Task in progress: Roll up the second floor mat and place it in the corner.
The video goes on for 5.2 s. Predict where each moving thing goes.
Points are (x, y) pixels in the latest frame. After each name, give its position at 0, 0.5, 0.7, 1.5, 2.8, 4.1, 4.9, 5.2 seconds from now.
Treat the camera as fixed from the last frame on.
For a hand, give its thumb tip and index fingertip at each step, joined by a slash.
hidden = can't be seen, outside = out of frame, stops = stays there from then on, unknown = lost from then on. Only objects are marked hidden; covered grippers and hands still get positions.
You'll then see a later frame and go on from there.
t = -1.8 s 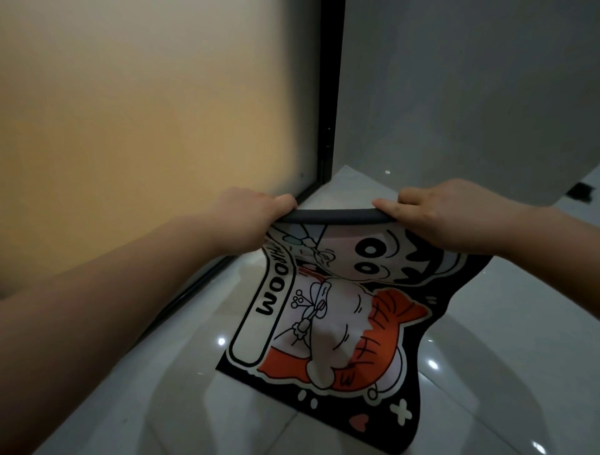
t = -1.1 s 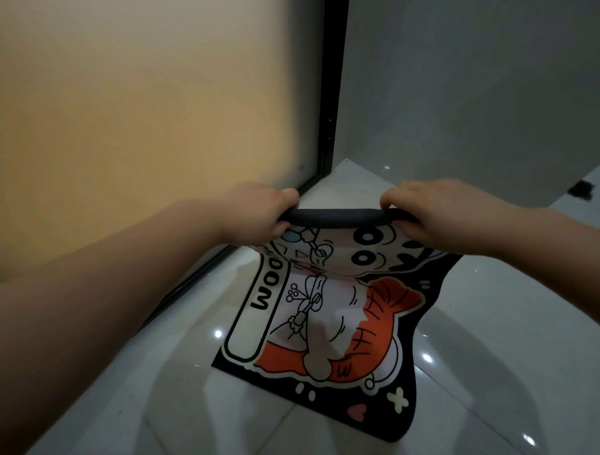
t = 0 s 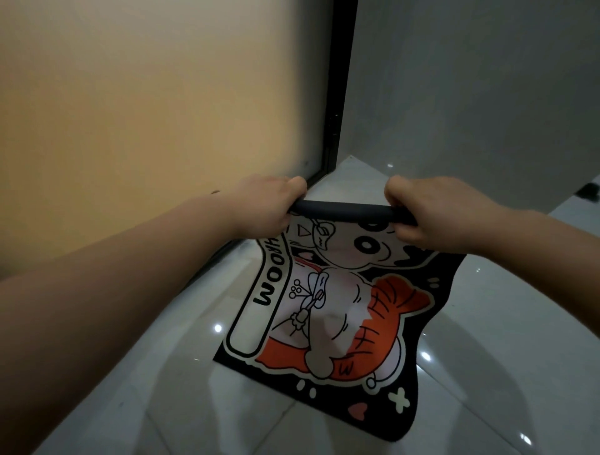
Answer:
cartoon-print floor mat with dark backing: (337, 286) (340, 284) (335, 295) (335, 297) (340, 275) (334, 243) (339, 236) (339, 228)
left hand: (287, 206)/(295, 197) (305, 204)/(306, 192) (296, 212)/(297, 203) (293, 225)/(297, 212) (308, 252)/(314, 239) (320, 232)/(323, 211) (325, 234)/(324, 211) (316, 233)/(325, 220)
right hand: (393, 221)/(399, 206) (391, 218)/(392, 213) (392, 225)/(394, 215) (380, 240)/(369, 217) (349, 228)/(351, 219) (342, 225)/(342, 213) (350, 227)/(353, 221) (344, 214)/(346, 202)

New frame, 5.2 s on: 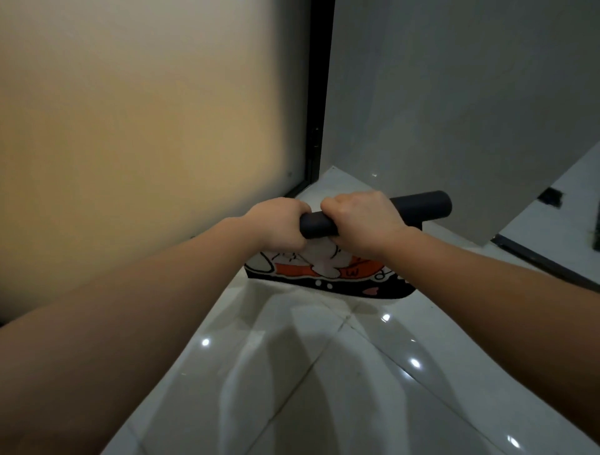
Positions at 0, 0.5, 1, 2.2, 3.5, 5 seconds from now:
cartoon-print floor mat with dark backing: (321, 235) (319, 236) (318, 238) (313, 243) (324, 236) (71, 373)
left hand: (301, 240)/(309, 228) (304, 245)/(305, 219) (296, 230)/(303, 217) (296, 248)/(297, 230) (320, 260)/(315, 235) (81, 403)/(75, 381)
right hand: (325, 222)/(326, 211) (336, 227)/(335, 222) (330, 260)/(325, 230) (328, 251)/(328, 233) (335, 241)/(333, 220) (141, 317)/(133, 313)

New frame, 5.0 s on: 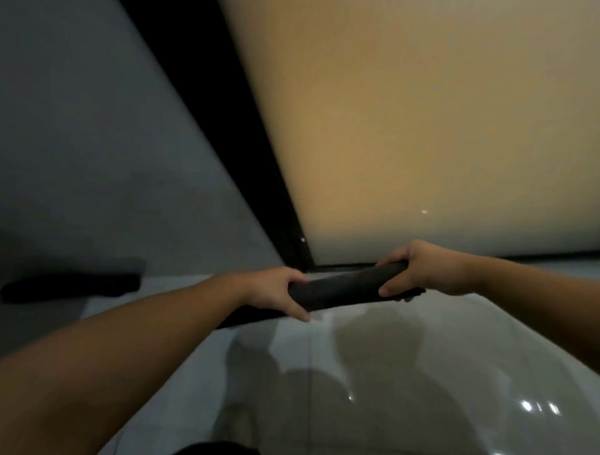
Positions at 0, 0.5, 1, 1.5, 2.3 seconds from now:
cartoon-print floor mat with dark backing: (321, 294) (144, 313) (56, 334) (53, 322) (56, 307)
left hand: (316, 319)/(315, 296) (130, 314)/(138, 332) (87, 328)/(106, 331) (85, 318)/(91, 321) (100, 303)/(100, 305)
right hand: (387, 296)/(380, 284) (199, 316)/(206, 312) (87, 340)/(102, 342) (109, 330)/(100, 323) (128, 312)/(112, 307)

